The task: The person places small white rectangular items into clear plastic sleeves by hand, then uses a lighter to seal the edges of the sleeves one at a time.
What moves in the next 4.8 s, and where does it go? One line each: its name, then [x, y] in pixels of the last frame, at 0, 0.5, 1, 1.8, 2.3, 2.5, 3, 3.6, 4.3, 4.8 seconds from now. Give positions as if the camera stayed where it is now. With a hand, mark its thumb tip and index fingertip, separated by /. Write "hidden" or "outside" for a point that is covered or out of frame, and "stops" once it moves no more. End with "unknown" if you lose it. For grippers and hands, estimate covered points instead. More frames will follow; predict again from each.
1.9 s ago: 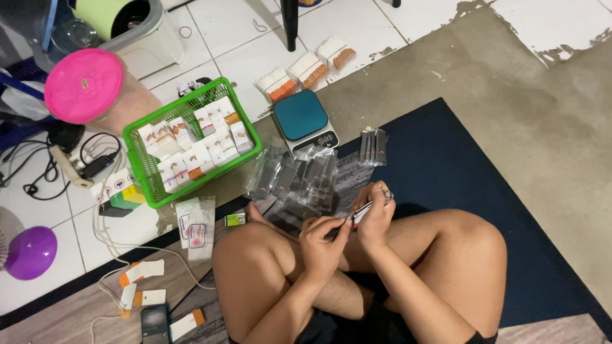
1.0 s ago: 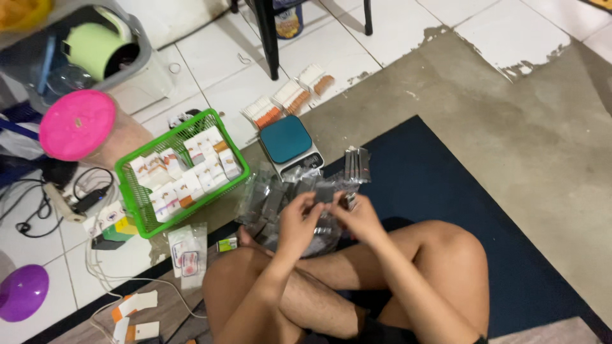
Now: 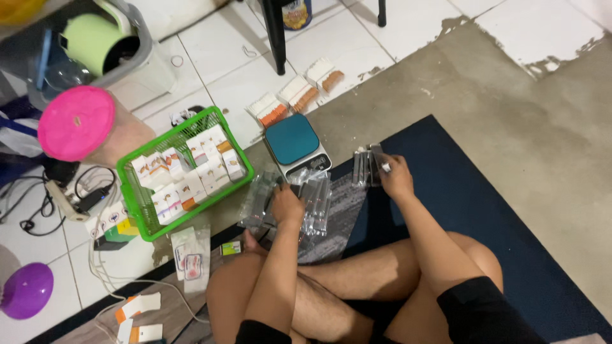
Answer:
small metal stapler with red tip: [385, 166] [385, 174] [363, 233] stops
clear sleeve with white and gray card: hidden [295, 191] [306, 199] [325, 224] [338, 206] [342, 205] [347, 209] [348, 210] [347, 206] [343, 213]
left hand: [301, 199]/[287, 188] [292, 197]/[289, 195] [304, 196]/[301, 192] [317, 196]/[313, 190] [320, 198]/[319, 199] [323, 201]/[322, 200] [330, 206]/[332, 207] [351, 220]/[341, 202] [331, 204]/[330, 201] [336, 212]/[335, 204]
right hand: [380, 170]/[382, 158] [381, 181]/[386, 170] [334, 211]/[334, 194] [330, 220]/[330, 218] [351, 203]/[350, 202] [356, 199]/[355, 199] [355, 202]/[353, 201] [352, 203]/[351, 206] [358, 199]/[355, 198] [351, 208]/[352, 203]

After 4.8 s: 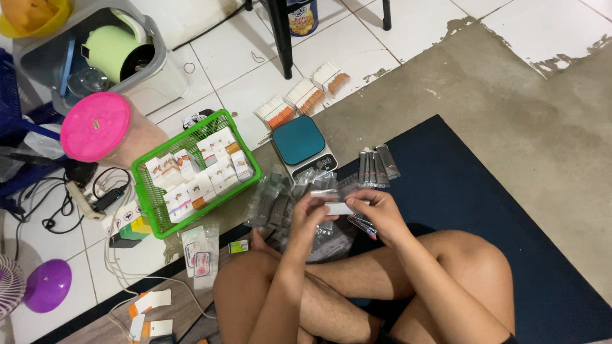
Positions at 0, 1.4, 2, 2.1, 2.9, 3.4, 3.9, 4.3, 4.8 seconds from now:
clear sleeve with white and gray card: [338, 205] [340, 221] [337, 217] [335, 211] [315, 197] [318, 190] [321, 199] [333, 219] [336, 228]
left hand: [331, 204]/[331, 197] [324, 219]/[326, 212] [327, 217]/[326, 211] [324, 211]/[325, 201] [337, 197]/[334, 209] [306, 188]/[307, 193] [306, 187]/[307, 184] [333, 207]/[330, 202] [330, 206]/[331, 203]
right hand: [347, 201]/[348, 196] [357, 213]/[345, 208] [349, 213]/[346, 216] [349, 213]/[346, 207] [328, 212]/[326, 211] [329, 208]/[327, 204] [323, 229]/[320, 199] [333, 207]/[333, 197] [338, 204]/[339, 202]

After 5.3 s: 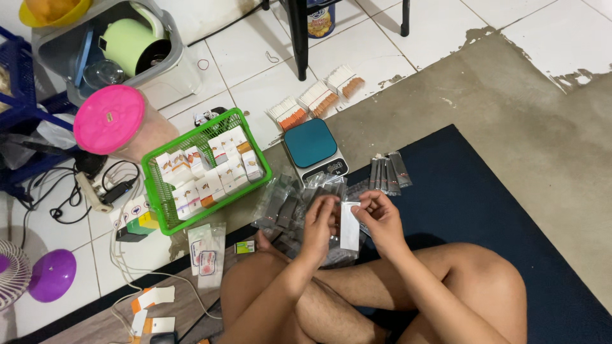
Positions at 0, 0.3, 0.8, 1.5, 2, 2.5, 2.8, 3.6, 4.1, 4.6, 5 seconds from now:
small metal stapler with red tip: hidden hidden hidden [386, 216] [385, 217] [385, 208] [375, 206] [418, 169] [363, 212] [366, 238] [366, 238]
clear sleeve with white and gray card: [350, 226] [349, 225] [341, 222] [357, 227] [358, 230] [356, 236] [337, 206] [403, 171] [408, 175] stops
clear sleeve with white and gray card: hidden hidden hidden hidden hidden hidden hidden hidden hidden [316, 196] [341, 200]
left hand: [331, 199]/[339, 200] [350, 208]/[347, 208] [347, 205]/[343, 204] [369, 226]/[366, 223] [371, 226]/[368, 224] [362, 226]/[370, 229] [336, 205]/[336, 200] [324, 210]/[317, 201] [306, 213]/[303, 207] [329, 203]/[322, 197] [352, 208]/[346, 194]
right hand: [354, 209]/[360, 198] [355, 207]/[363, 198] [364, 237]/[368, 225] [403, 192]/[389, 208] [400, 190]/[389, 209] [402, 182]/[389, 192] [352, 206]/[350, 202] [410, 172]/[413, 166] [361, 222]/[361, 214] [348, 217]/[348, 203] [354, 208]/[352, 208]

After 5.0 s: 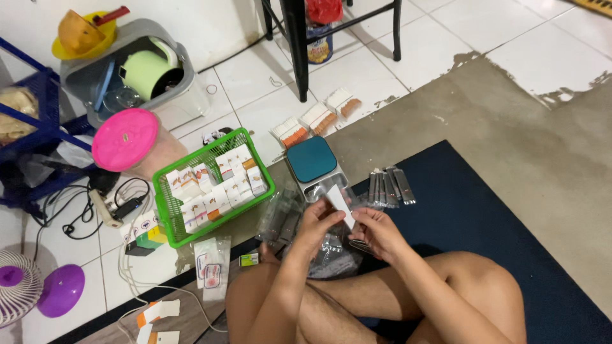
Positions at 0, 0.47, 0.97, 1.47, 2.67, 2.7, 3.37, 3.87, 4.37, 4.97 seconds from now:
clear sleeve with white and gray card: [339, 205] [344, 208] [351, 202] [352, 203] [350, 226] [350, 226] [340, 206] [337, 201] stops
left hand: [349, 211]/[344, 199] [354, 222]/[345, 200] [336, 200]/[335, 196] [332, 200]/[330, 201] [336, 225]/[338, 221] [336, 225]/[339, 221] [343, 200]/[336, 204] [352, 203]/[349, 212] [326, 194]/[326, 196] [321, 194]/[320, 192]
right hand: [352, 214]/[350, 214] [355, 208]/[350, 210] [367, 201]/[363, 199] [367, 199]/[364, 196] [368, 219]/[360, 216] [368, 219]/[360, 216] [353, 212]/[358, 196] [348, 213]/[346, 210] [348, 210]/[346, 208] [345, 214]/[342, 207]

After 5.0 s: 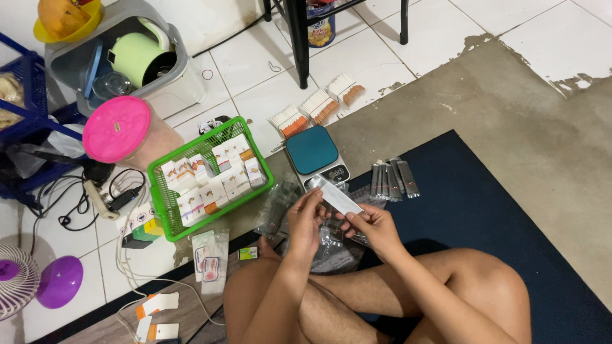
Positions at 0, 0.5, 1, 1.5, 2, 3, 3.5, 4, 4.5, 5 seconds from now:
small metal stapler with red tip: [361, 240] [361, 240] [361, 240] [361, 240] [361, 240] [361, 240] [383, 227] [405, 213] stops
clear sleeve with white and gray card: [338, 198] [338, 207] [355, 229] [358, 231] [356, 220] [359, 221] [347, 215] [358, 223] [367, 227] [375, 230]
left hand: [321, 192]/[321, 190] [329, 194]/[327, 192] [353, 210]/[352, 206] [353, 210]/[353, 212] [363, 209]/[358, 209] [364, 212]/[361, 209] [345, 206]/[345, 205] [372, 219]/[367, 216] [380, 222]/[377, 221] [385, 227]/[381, 227]
right hand: [347, 214]/[343, 206] [343, 230]/[344, 200] [359, 208]/[356, 203] [363, 209]/[360, 205] [365, 203]/[369, 198] [372, 193]/[363, 197] [362, 207]/[363, 205] [428, 191]/[411, 205] [420, 190]/[407, 206] [414, 182]/[406, 201]

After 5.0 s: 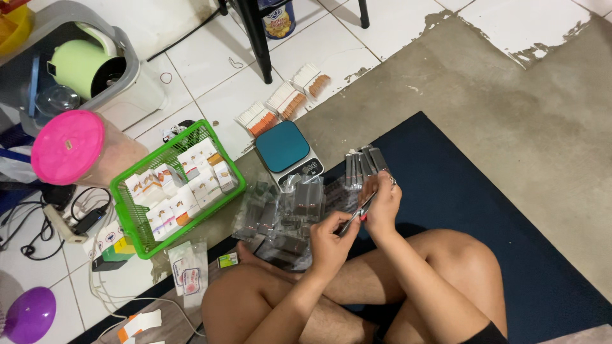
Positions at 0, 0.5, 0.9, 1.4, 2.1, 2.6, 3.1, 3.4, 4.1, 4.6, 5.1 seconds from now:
small metal stapler with red tip: [367, 204] [362, 195] [344, 206] [334, 226] [316, 285] [325, 265] [325, 231] [345, 238] [354, 231] [345, 246] [334, 259]
clear sleeve with white and gray card: [348, 224] [336, 220] hidden hidden [326, 226] stops
small green staple box: [228, 260] [228, 260] [228, 260] [228, 260] [228, 260] [228, 260] [228, 260] [238, 255] [265, 242] [286, 231] [311, 240]
left hand: [356, 220]/[352, 221] [339, 224]/[331, 222] [324, 214]/[318, 209] [339, 243]/[331, 229] [319, 295]/[301, 258] [281, 284]/[287, 269] [305, 267]/[306, 253] [259, 237]/[257, 231] [232, 253]/[218, 245] [298, 234]/[296, 226] [330, 235]/[323, 230]
right hand: [381, 171]/[375, 191] [352, 182]/[352, 180] [341, 204]/[343, 195] [335, 231]/[334, 208] [310, 281]/[320, 280] [339, 263]/[341, 273] [337, 220]/[334, 222] [342, 213]/[336, 216] [354, 208]/[347, 219] [340, 229]/[335, 234] [331, 248]/[325, 245]

